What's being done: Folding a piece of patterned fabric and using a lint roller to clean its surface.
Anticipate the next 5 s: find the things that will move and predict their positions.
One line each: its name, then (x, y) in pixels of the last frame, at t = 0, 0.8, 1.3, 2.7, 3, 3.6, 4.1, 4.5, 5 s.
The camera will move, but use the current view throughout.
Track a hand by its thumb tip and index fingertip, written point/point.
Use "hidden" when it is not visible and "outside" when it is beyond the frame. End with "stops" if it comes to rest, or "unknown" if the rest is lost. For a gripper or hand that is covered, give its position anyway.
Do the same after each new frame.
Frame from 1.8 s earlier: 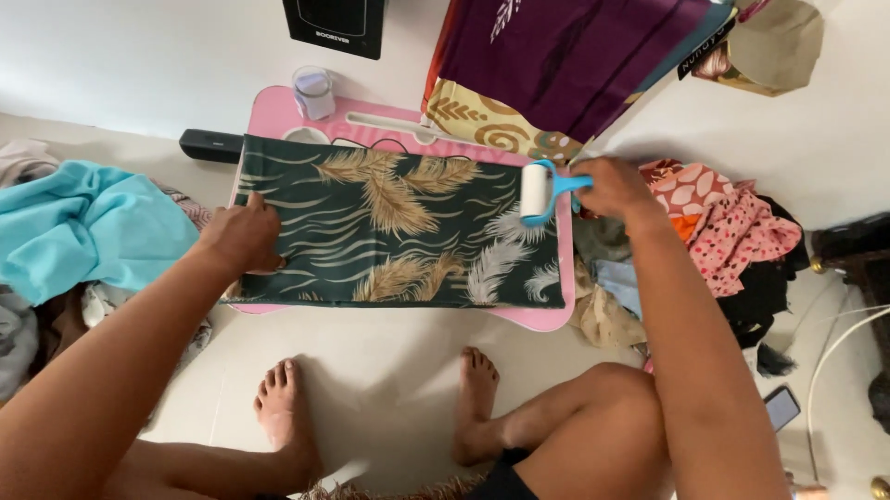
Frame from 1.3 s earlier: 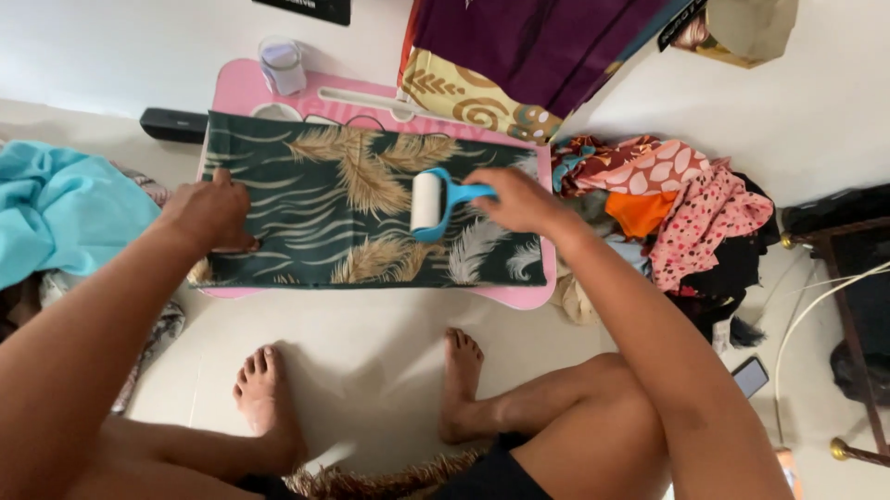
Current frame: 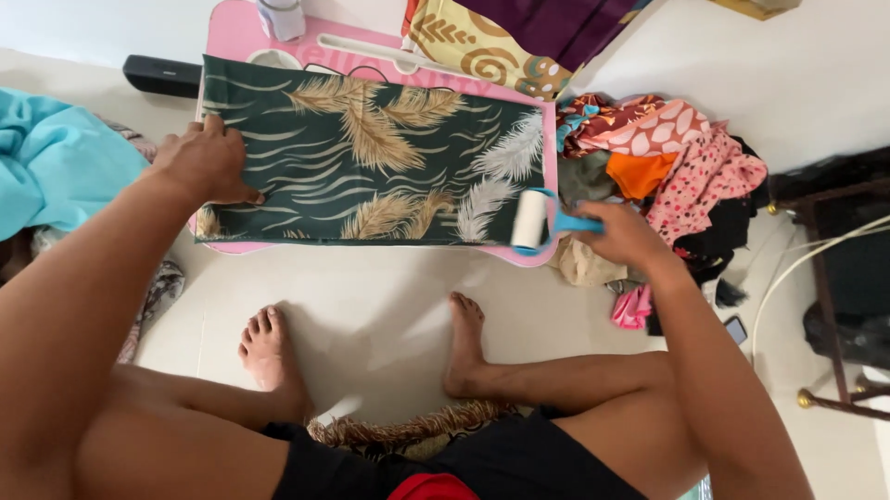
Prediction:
blue lint roller: (548, 222) (504, 118) (501, 227) (405, 105) (405, 206) (347, 95) (352, 230) (305, 91) (283, 216)
left hand: (257, 203)/(229, 148) (257, 204)/(228, 151) (261, 206)/(226, 137) (262, 211)/(230, 143) (260, 212)/(239, 143) (257, 215)/(240, 141) (241, 220)/(237, 140) (238, 218)/(230, 146) (233, 220)/(189, 158)
right hand: (581, 239)/(573, 221) (511, 145)/(517, 127) (507, 253)/(510, 236) (407, 127)/(416, 113) (404, 230)/(416, 212) (349, 116)/(360, 99) (345, 252)/(360, 230) (304, 119)/(321, 101) (273, 247)/(295, 219)

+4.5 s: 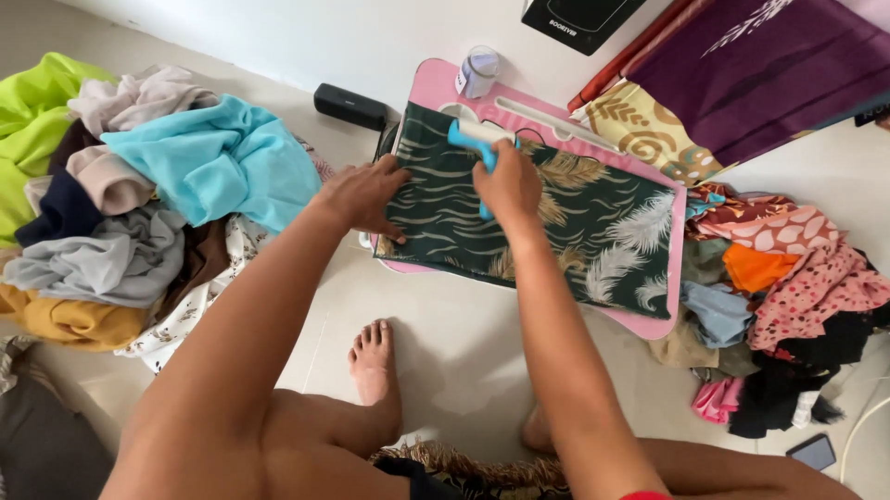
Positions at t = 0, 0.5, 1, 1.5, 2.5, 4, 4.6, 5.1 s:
blue lint roller: (484, 147) (456, 251) (434, 144) (419, 136) (417, 150) (442, 247) (453, 227) (508, 213)
left hand: (400, 241)/(408, 179) (394, 241)/(366, 180) (402, 247)/(361, 233) (404, 248)/(361, 238) (396, 225)/(350, 215) (403, 186)/(408, 153) (388, 219)/(404, 173) (381, 224)/(400, 173)
right hand: (478, 170)/(492, 157) (445, 277)/(460, 255) (426, 158)/(440, 149) (415, 148)/(427, 140) (405, 168)/(422, 153) (428, 272)/(445, 251) (442, 253)/(459, 235) (502, 230)/(516, 216)

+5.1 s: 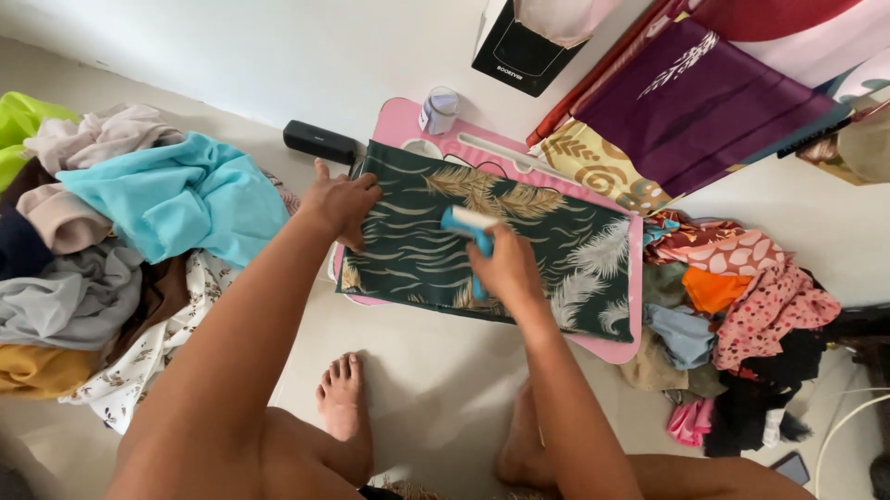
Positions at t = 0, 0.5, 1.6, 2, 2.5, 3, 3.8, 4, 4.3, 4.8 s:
green feather-patterned fabric: (489, 246) (487, 241) (451, 254) (458, 254) (488, 255) (489, 277) (557, 315) (547, 298) (488, 279) (490, 257)
blue lint roller: (476, 232) (486, 256) outside (886, 202) (867, 190) stops
left hand: (355, 248)/(373, 198) (353, 245)/(375, 189) (314, 250)/(350, 204) (323, 233)/(360, 192) (378, 334)/(409, 261) (374, 316)/(407, 293) (355, 244)/(387, 210) (385, 196)/(386, 193) (384, 181)/(373, 192) (394, 157)/(385, 127)
right hand: (471, 248)/(484, 235) (482, 283)/(493, 258) (884, 214)/outside (884, 229)/outside (570, 357)/(594, 299) (591, 352)/(583, 326) (755, 344)/(759, 310) (720, 294)/(721, 280) (620, 261)/(627, 268) (622, 245)/(641, 239)

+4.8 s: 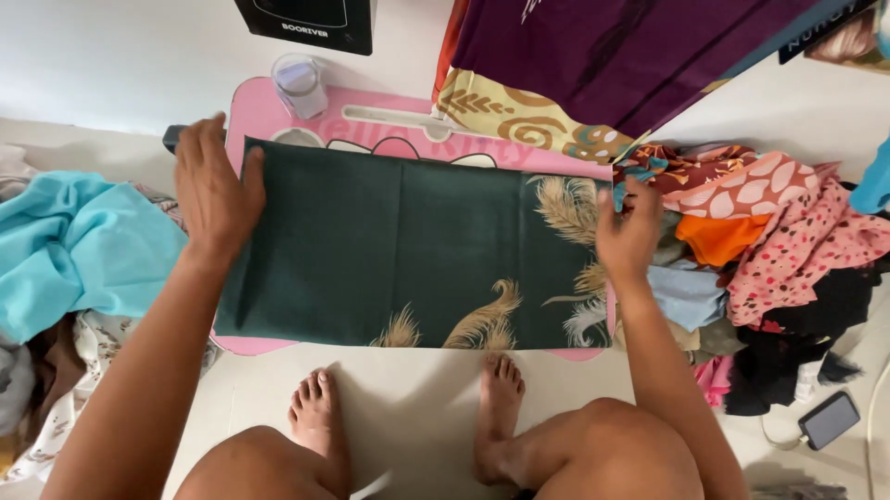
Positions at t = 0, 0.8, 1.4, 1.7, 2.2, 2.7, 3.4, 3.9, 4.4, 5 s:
blue lint roller: (876, 174) (876, 174) (876, 174) (876, 174) outside (657, 352) (579, 195) (526, 358) (512, 171) (485, 363)
left hand: (263, 155)/(230, 122) (322, 248)/(287, 198) (274, 272)/(234, 222) (275, 251)/(231, 206) (271, 215)/(230, 161) (486, 383)/(502, 313) (439, 361)/(459, 303) (448, 358)/(481, 309) (453, 366)/(479, 313) (436, 358)/(456, 304)
right hand: (596, 196)/(621, 184) (539, 253)/(559, 209) (688, 279)/(692, 266) outside outside (642, 336)/(653, 303) (596, 202)/(603, 179) (557, 347)/(562, 316) (532, 185)/(537, 159) (524, 358)/(527, 329)

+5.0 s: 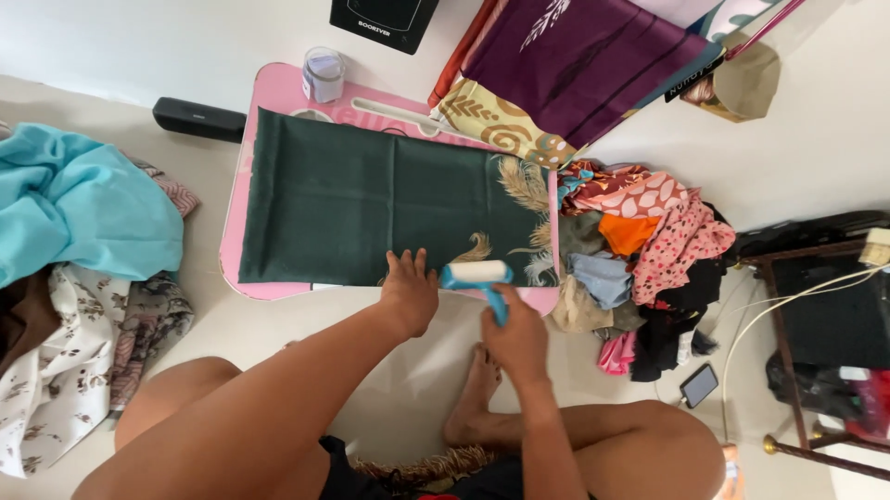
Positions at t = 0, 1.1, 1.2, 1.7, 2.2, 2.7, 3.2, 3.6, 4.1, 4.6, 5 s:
blue lint roller: (483, 283) (447, 260) (444, 227) (440, 222) (412, 206) (411, 215) (384, 203) (373, 167) (360, 225) (339, 181) (313, 231)
left hand: (411, 319)/(428, 273) (404, 338)/(399, 290) (404, 338)/(398, 289) (387, 341)/(393, 293) (391, 331)/(391, 306) (389, 338)/(392, 315) (375, 335)/(380, 317) (372, 334)/(373, 311) (357, 329)/(358, 308) (354, 347)/(339, 327) (278, 318)/(278, 273)
right hand: (491, 309)/(493, 287) (454, 287)/(458, 267) (449, 253)/(454, 234) (440, 249)/(448, 228) (417, 231)/(423, 215) (412, 243)/(423, 222) (390, 225)/(397, 207) (376, 190)/(386, 173) (362, 249)/(374, 226) (336, 210)/(353, 187) (311, 264)/(327, 235)

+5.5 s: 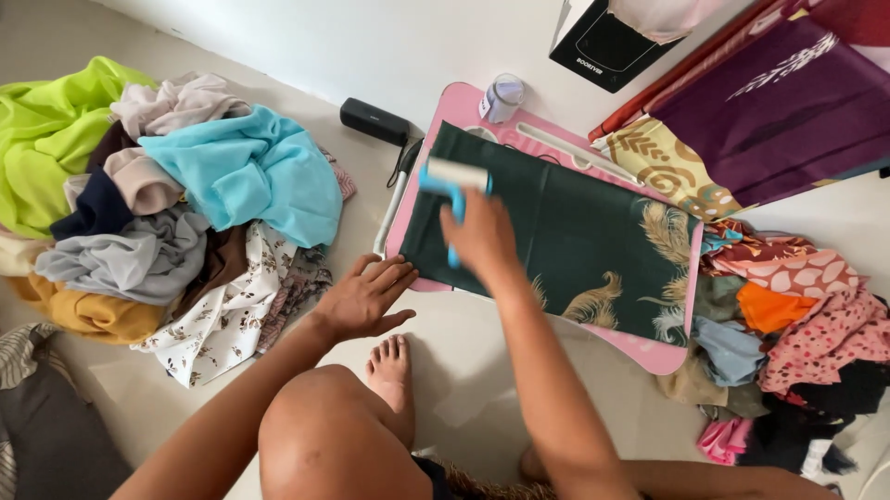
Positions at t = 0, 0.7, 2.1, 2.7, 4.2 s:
blue lint roller: (455, 189) (445, 149) (446, 243) (536, 275) (534, 234)
left hand: (416, 312)/(414, 273) (416, 298)/(416, 269) (399, 295)/(397, 263) (427, 292)/(427, 264) (447, 325)/(462, 280)
right hand: (442, 213)/(460, 197) (437, 172)/(449, 156) (478, 260)/(467, 236) (567, 295)/(558, 273) (531, 265)/(537, 244)

